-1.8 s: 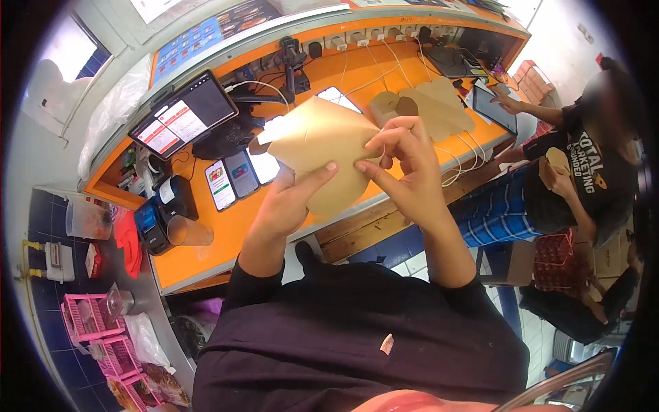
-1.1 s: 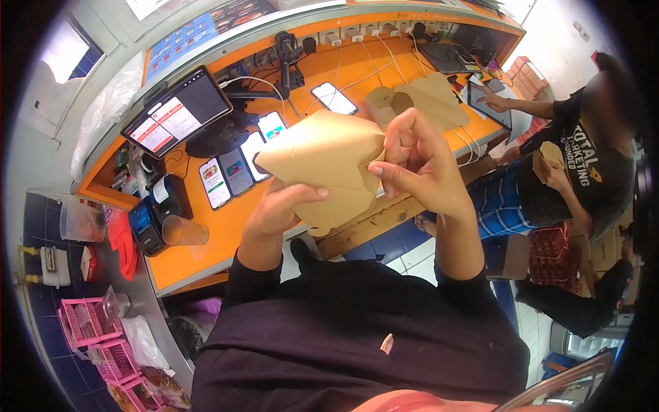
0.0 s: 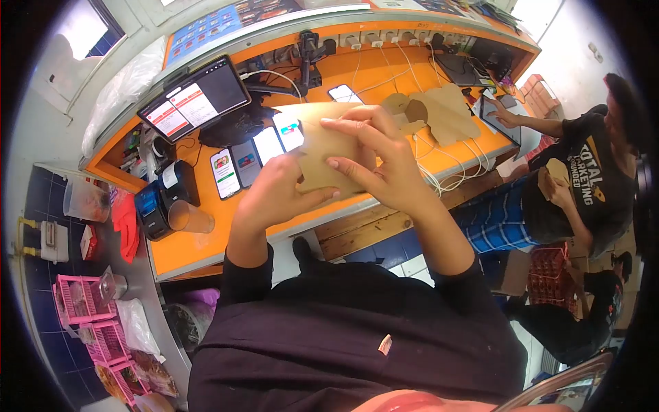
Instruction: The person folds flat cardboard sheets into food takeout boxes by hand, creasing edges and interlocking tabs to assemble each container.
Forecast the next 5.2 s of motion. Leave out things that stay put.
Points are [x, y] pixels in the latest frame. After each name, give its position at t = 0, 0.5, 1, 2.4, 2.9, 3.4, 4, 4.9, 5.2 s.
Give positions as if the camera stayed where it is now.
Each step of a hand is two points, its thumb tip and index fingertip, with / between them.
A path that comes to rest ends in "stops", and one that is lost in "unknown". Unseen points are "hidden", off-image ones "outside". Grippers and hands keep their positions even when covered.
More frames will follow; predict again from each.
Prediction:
brown cardboard takeout box: [325, 146] [323, 152] [329, 112] [361, 190] [343, 169] [340, 153] [406, 176] [401, 175] [381, 186]
left hand: [333, 196]/[328, 171] [325, 191]/[326, 181] [323, 144]/[306, 131] [349, 184]/[359, 161] [335, 159]/[345, 141] [352, 181]/[349, 147] [369, 189]/[362, 124] [391, 203]/[399, 134] [374, 198]/[349, 117]
right hand: [332, 164]/[330, 129] [336, 182]/[330, 160] [356, 159]/[351, 145] [395, 169]/[392, 160] [348, 204]/[365, 137] [355, 182]/[366, 148] [437, 178]/[435, 175] [437, 156]/[417, 146] [426, 172]/[403, 152]

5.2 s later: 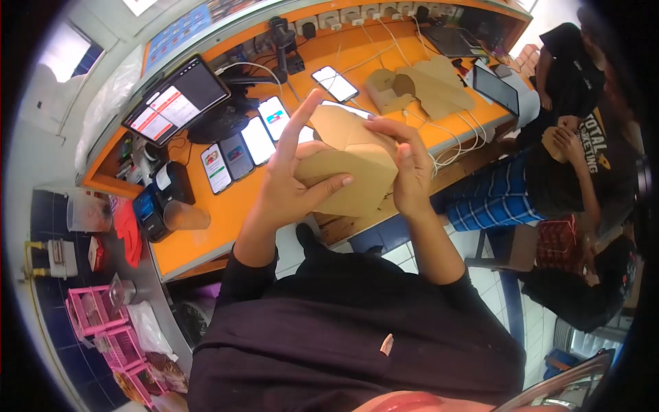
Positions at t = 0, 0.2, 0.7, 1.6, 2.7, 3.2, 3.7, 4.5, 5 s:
brown cardboard takeout box: [352, 165] [345, 193] [293, 286] outside outside outside outside outside outside
left hand: [347, 178]/[308, 96] [341, 183]/[291, 106] [277, 292]/[208, 264] outside outside outside outside outside outside
right hand: [400, 145]/[375, 126] [379, 177]/[365, 155] [295, 258]/[281, 257] outside outside outside outside outside outside

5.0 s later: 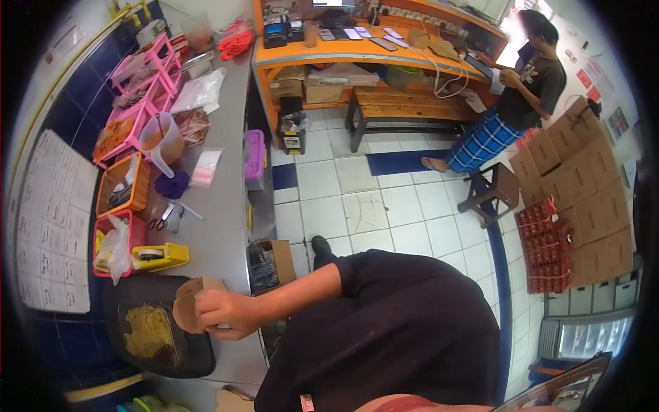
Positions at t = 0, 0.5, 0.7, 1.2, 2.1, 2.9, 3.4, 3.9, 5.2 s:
die-cut cardboard sheet for a takeout box: [237, 400] [140, 338] [145, 281] [237, 208] [233, 208] [207, 223] [209, 253] [206, 253] [220, 278]
left hand: [192, 351]/[173, 346] [169, 380]/[138, 338] [167, 381]/[143, 321] [246, 246]/[240, 225] [232, 207]/[210, 205] [251, 250]/[228, 228] [238, 277]/[230, 267] [225, 257]/[211, 251] [201, 271]/[186, 262]
right hand: [214, 332]/[204, 330] [181, 253]/[181, 170] [219, 190]/[239, 93] [231, 190]/[209, 163] [226, 169]/[217, 159] [226, 225]/[191, 202] [246, 254]/[221, 245] [219, 245]/[193, 231] [212, 229]/[187, 239]

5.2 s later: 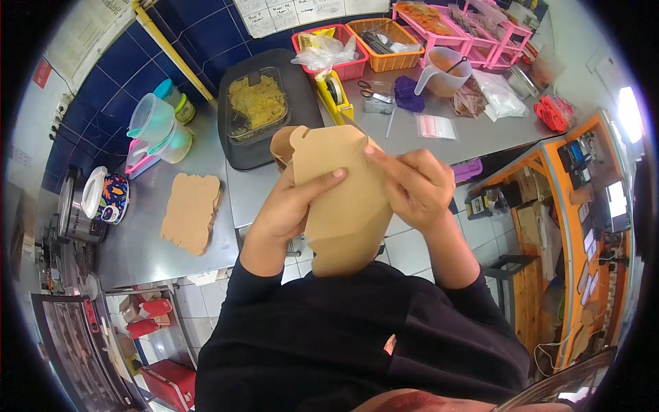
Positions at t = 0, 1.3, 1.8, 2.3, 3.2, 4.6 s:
die-cut cardboard sheet for a takeout box: [340, 198] [357, 141] [353, 134] [329, 146] [342, 137] [352, 176]
left hand: [342, 171]/[345, 148] [323, 254]/[349, 191] [314, 214]/[316, 201] [337, 187]/[329, 177] [348, 190]/[354, 155] [333, 231]/[343, 207]
right hand: [387, 172]/[371, 152] [334, 205]/[360, 159] [336, 208]/[344, 179] [351, 205]/[354, 182] [381, 186]/[398, 188] [354, 208]/[352, 180]

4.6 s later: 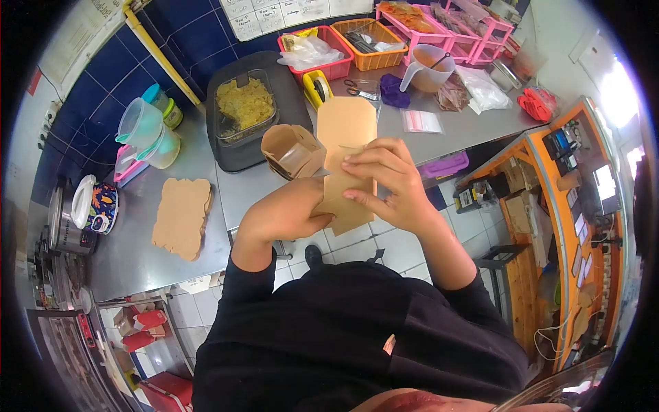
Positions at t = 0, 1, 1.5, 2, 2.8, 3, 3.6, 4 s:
die-cut cardboard sheet for a takeout box: [347, 165] [308, 125] [331, 119] [325, 139] [343, 166] [359, 182] [342, 191] [341, 197]
left hand: [331, 221]/[339, 198] [319, 173]/[310, 156] [348, 208]/[317, 172] [329, 170]/[333, 145] [341, 175]/[349, 163] [350, 212]/[354, 196] [336, 205]/[334, 189] [333, 188]/[343, 162]
right hand: [351, 195]/[349, 167] [340, 188]/[339, 175] [361, 174]/[378, 171] [359, 172]/[379, 168] [347, 216]/[358, 179] [356, 184]/[364, 142] [346, 189]/[347, 175] [367, 168]/[364, 156]

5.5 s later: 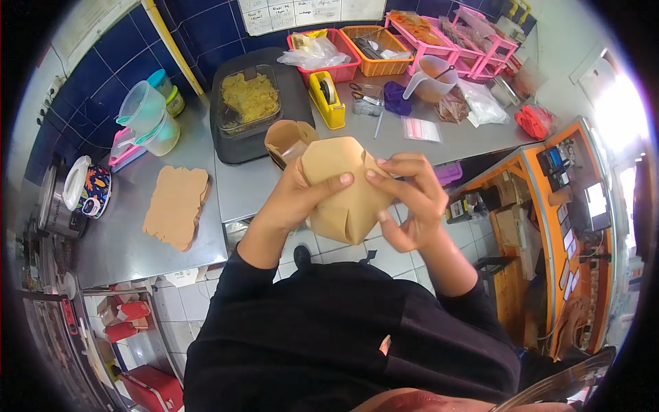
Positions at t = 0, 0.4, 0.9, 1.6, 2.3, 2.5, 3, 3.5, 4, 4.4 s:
die-cut cardboard sheet for a takeout box: [345, 190] [362, 173] [361, 196] [411, 138] [360, 154] [331, 152] [319, 148] [323, 133] [325, 180] [308, 100]
left hand: [348, 177]/[352, 151] [359, 186]/[351, 131] [371, 201]/[366, 136] [382, 197]/[268, 102] [344, 197]/[318, 120] [283, 152]/[301, 111] [296, 151]/[304, 117] [320, 149]/[302, 105] [328, 205]/[308, 161] [295, 166]/[271, 126]
right hand: [375, 211]/[375, 176] [352, 214]/[381, 162] [367, 200]/[367, 181] [460, 159]/[434, 158] [369, 158]/[363, 142] [351, 163]/[348, 157] [346, 186]/[334, 169] [330, 141]/[324, 122] [329, 190]/[325, 182] [312, 114]/[312, 109]

